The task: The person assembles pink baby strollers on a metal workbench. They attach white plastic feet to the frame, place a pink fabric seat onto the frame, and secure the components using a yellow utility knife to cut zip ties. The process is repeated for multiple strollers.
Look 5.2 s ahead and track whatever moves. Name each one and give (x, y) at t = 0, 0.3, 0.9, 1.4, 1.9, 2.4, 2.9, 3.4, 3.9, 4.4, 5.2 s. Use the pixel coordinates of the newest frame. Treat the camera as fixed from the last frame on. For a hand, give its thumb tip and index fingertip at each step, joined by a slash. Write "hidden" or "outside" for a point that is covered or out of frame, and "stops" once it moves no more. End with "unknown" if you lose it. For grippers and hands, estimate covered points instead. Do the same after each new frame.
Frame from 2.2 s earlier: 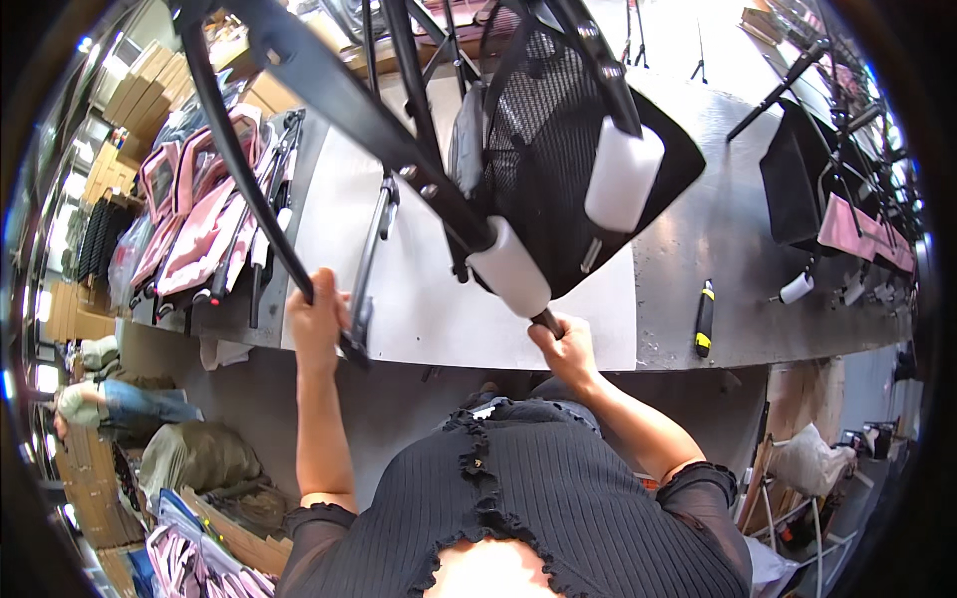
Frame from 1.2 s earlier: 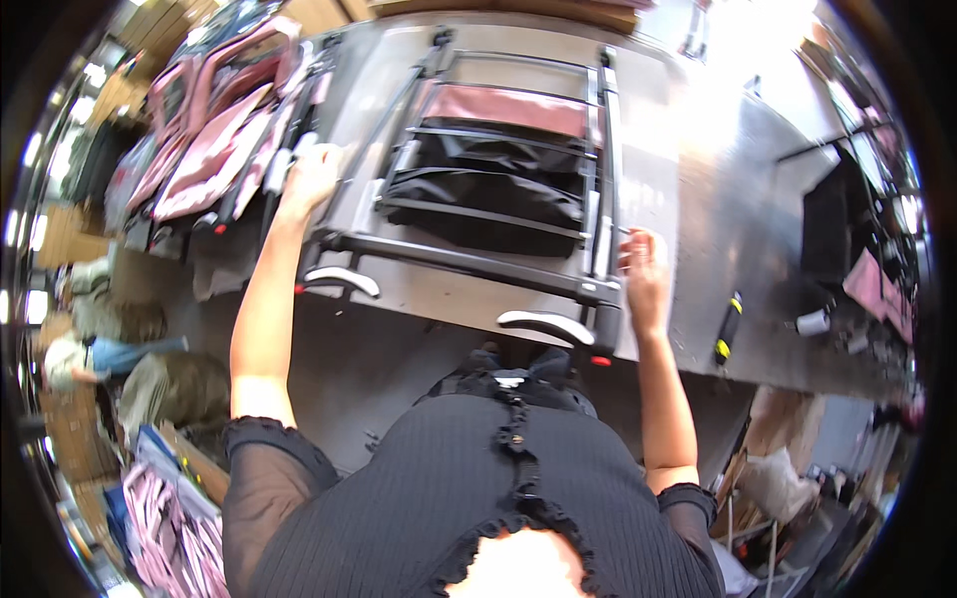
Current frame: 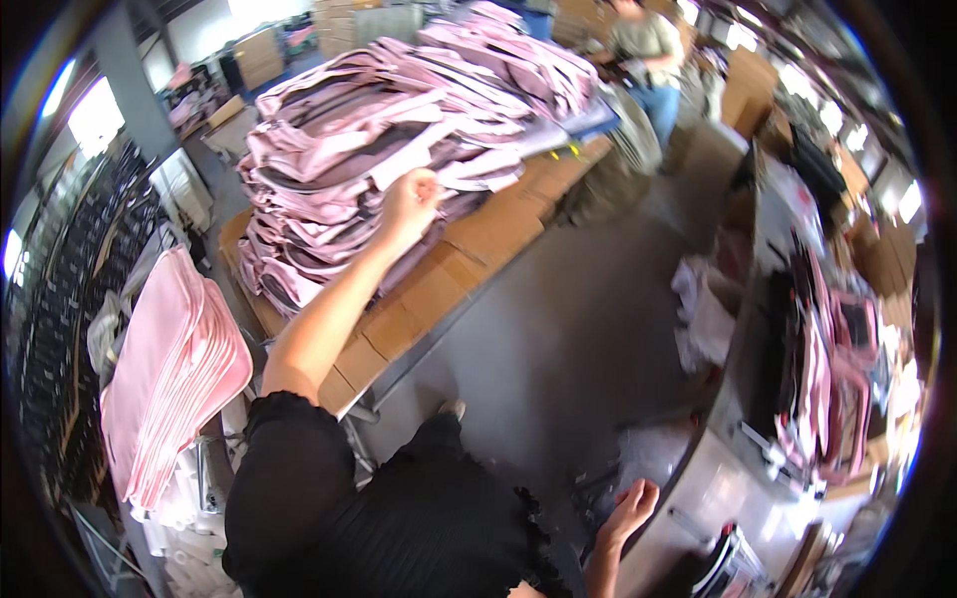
pink fabric stroller seat with canopy: (374, 120) (343, 110) (367, 115) (427, 133) (775, 430) outside outside outside outside outside outside
left hand: (438, 193)/(431, 186) (304, 132)/(307, 139) (270, 163)/(296, 153) (367, 273)/(388, 257) (613, 364)/(658, 347) (779, 559)/(775, 577) (740, 535)/(736, 543) (743, 544)/(762, 542) outside outside unknown
right hand: (637, 484)/(630, 488) (574, 330)/(573, 336) (521, 79)/(502, 97) (560, 98)/(563, 91) outside/(812, 578) outside outside outside outside unknown

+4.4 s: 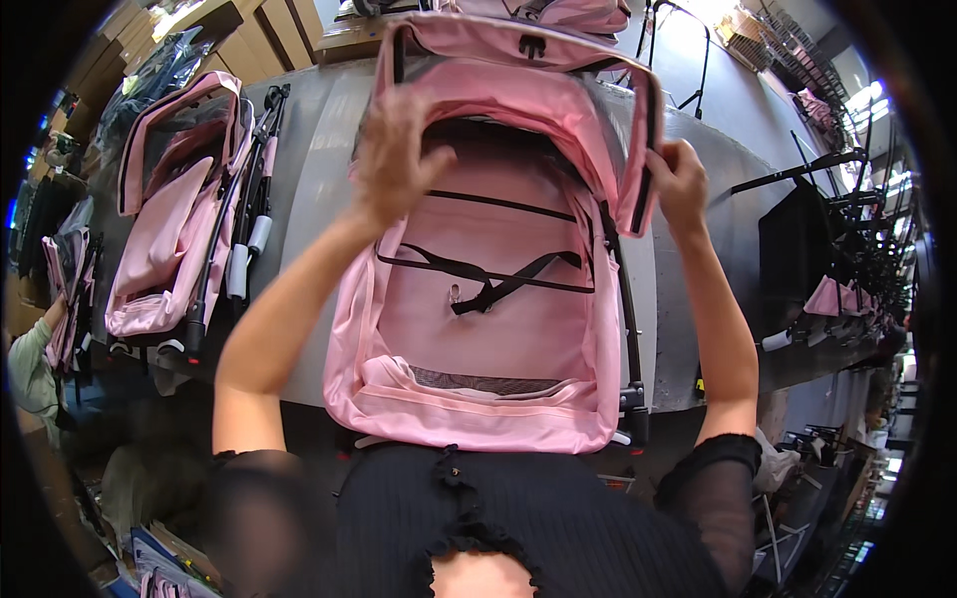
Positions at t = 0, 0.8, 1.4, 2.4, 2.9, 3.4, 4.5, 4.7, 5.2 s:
pink fabric stroller seat with canopy: (481, 262) (479, 269) (470, 320) (492, 255) (668, 424) stops
printed instruction sheet: hidden hidden hidden hidden hidden (653, 559) (646, 573) (658, 585) (755, 424)
left hand: (448, 150)/(431, 93) (380, 1)/(367, 8) (307, 125)/(318, 98) (386, 261)/(391, 225) (370, 111)/(374, 113) (724, 363)/(741, 357) (649, 584)/(658, 578) (677, 590)/(681, 583) (709, 447)/(720, 453)
right hand: (649, 150)/(656, 153) (709, 101)/(712, 105) (765, 173)/(757, 189) (712, 172)/(709, 162) (682, 446)/(681, 442) outside outside outside outside

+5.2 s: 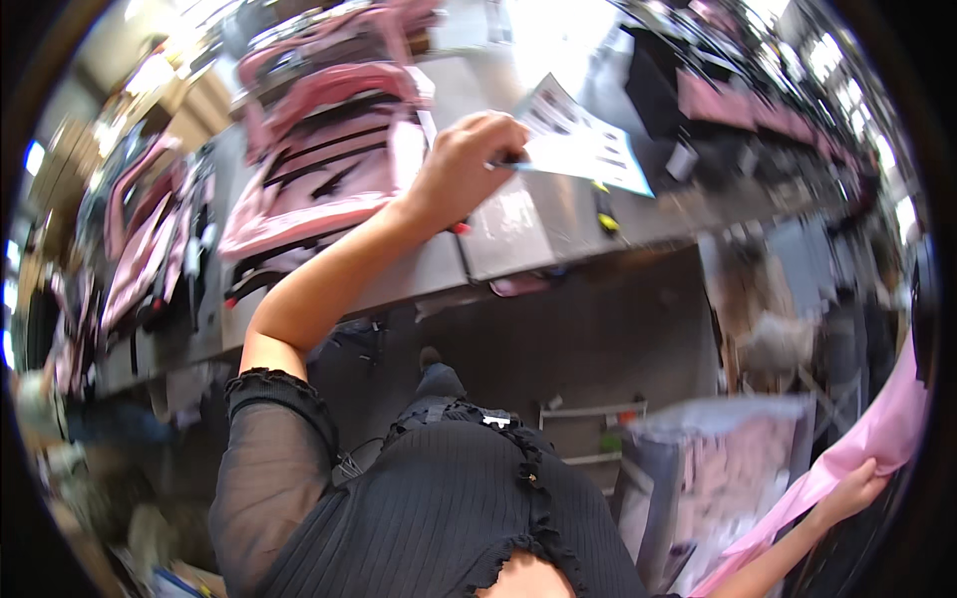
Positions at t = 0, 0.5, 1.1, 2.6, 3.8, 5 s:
black stroller frame with basket and pink band: (307, 257) (307, 257) (307, 257) (307, 257) (397, 176) (448, 163)
flat pink seat pad: (845, 463) outside (306, 185) (324, 192) (361, 143) (386, 134)
printed instruction sheet: (576, 142) hidden hidden (348, 118) hidden hidden
yellow and black utility knife: (604, 209) (604, 209) (604, 209) (612, 196) (484, 241) (463, 249)
left hand: (510, 169)/(506, 153) (341, 144)/(327, 124) (246, 187)/(246, 178) (403, 156)/(387, 146) (461, 230)/(448, 206) (462, 238)/(435, 202)
right hand: (874, 459)/(883, 457) (562, 13)/(577, 2) (410, 178)/(376, 167) (593, 217)/(613, 201) (483, 248)/(470, 253) (463, 252)/(447, 267)

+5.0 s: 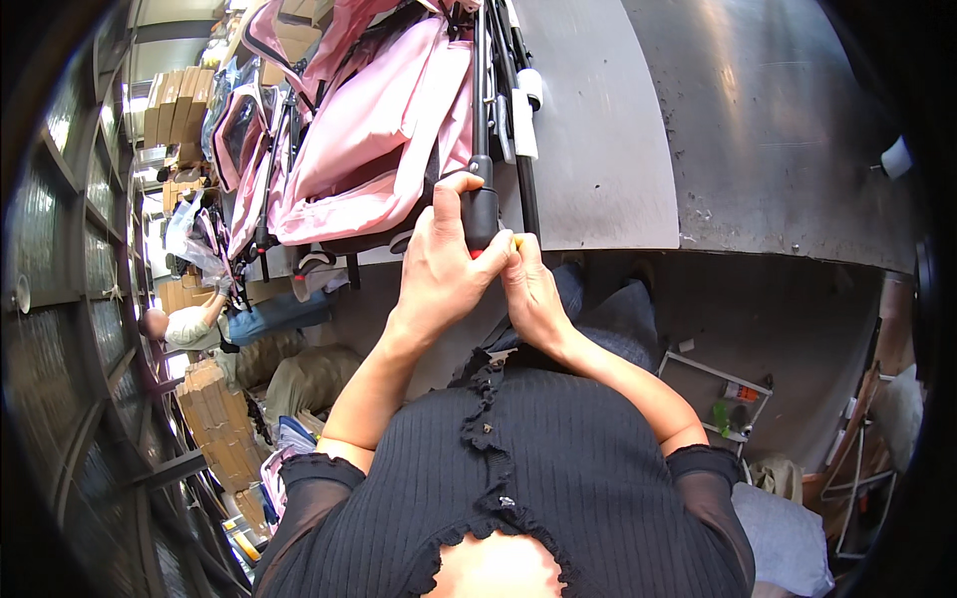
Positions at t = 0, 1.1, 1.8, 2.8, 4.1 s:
black stroller frame with basket and pink band: (449, 149) (314, 207) (296, 211) (433, 135) (278, 191)
pink fabric stroller seat with canopy: (374, 112) (366, 104) (309, 136) (425, 62) (242, 182)
flat pink seat pad: (374, 105) (369, 114) (315, 145) (432, 77) (242, 182)
yellow and black utility knife: (516, 244) (399, 104) (302, 232) (702, 288) (398, 177)
left hand: (503, 240)/(468, 184) (309, 263)/(329, 244) (304, 260)/(336, 230) (401, 247)/(419, 251) (374, 314)/(383, 317)
right hand: (511, 253)/(504, 255) (351, 80)/(394, 99) (291, 249)/(284, 228) (669, 160)/(671, 169) (400, 166)/(418, 154)

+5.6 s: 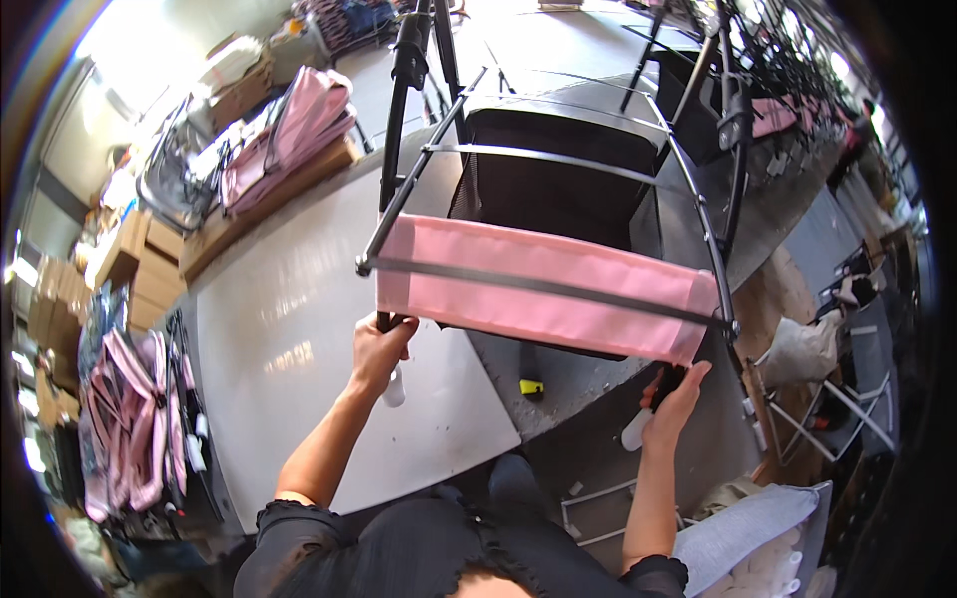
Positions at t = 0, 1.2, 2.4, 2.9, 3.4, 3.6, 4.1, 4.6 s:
black stroller frame with basket and pink band: (553, 209) (249, 392) (237, 385) (212, 392) (196, 389) (198, 371) (195, 363) (202, 346)
left hand: (412, 320)/(409, 328) (255, 484)/(259, 495) (264, 509)/(252, 509) (192, 494)/(209, 494) (157, 454)/(163, 449) (175, 424)/(162, 406) (133, 393)/(117, 375) (259, 486)/(240, 448)
right hand: (708, 359)/(665, 365) (258, 240)/(300, 207) (399, 411)/(408, 381) (365, 403)/(376, 380) (310, 328)/(321, 294) (287, 309)/(306, 260) (248, 235)/(263, 211) (270, 134)/(269, 152)

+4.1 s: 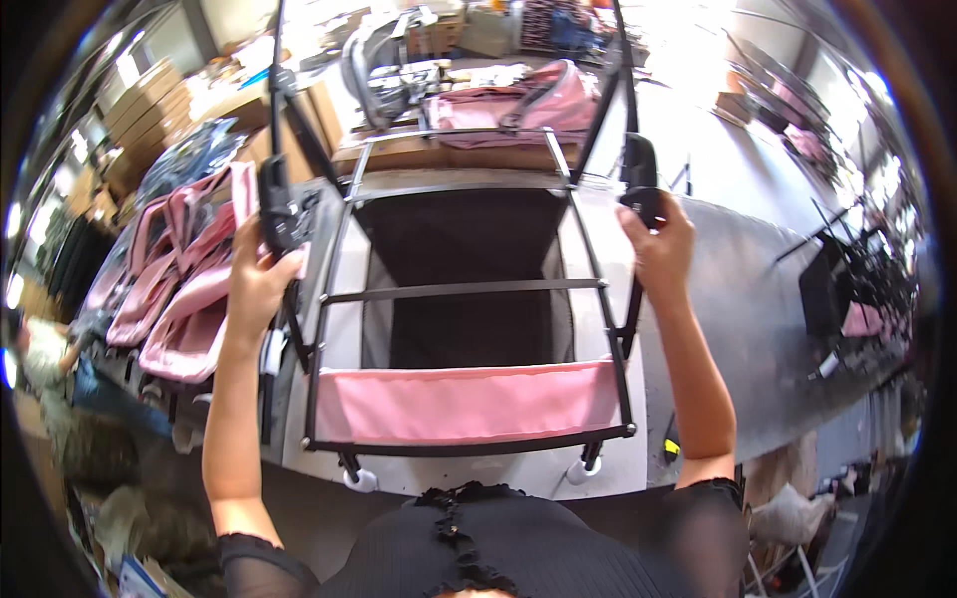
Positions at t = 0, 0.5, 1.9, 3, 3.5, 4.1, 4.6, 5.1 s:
black stroller frame with basket and pink band: (467, 284) (466, 268) (479, 260) (478, 272) (456, 303) (387, 315) (445, 279) (451, 258)
left hand: (296, 254)/(279, 216) (464, 458)/(469, 409) (324, 255)/(346, 257) (363, 336)/(349, 329) (330, 372)/(351, 360) (318, 281)/(358, 290) (312, 450)/(307, 467) (312, 347)/(308, 343)
right hand: (623, 215)/(634, 203) (627, 130)/(603, 138) (610, 289)/(642, 274) (590, 347)/(610, 332) unknown

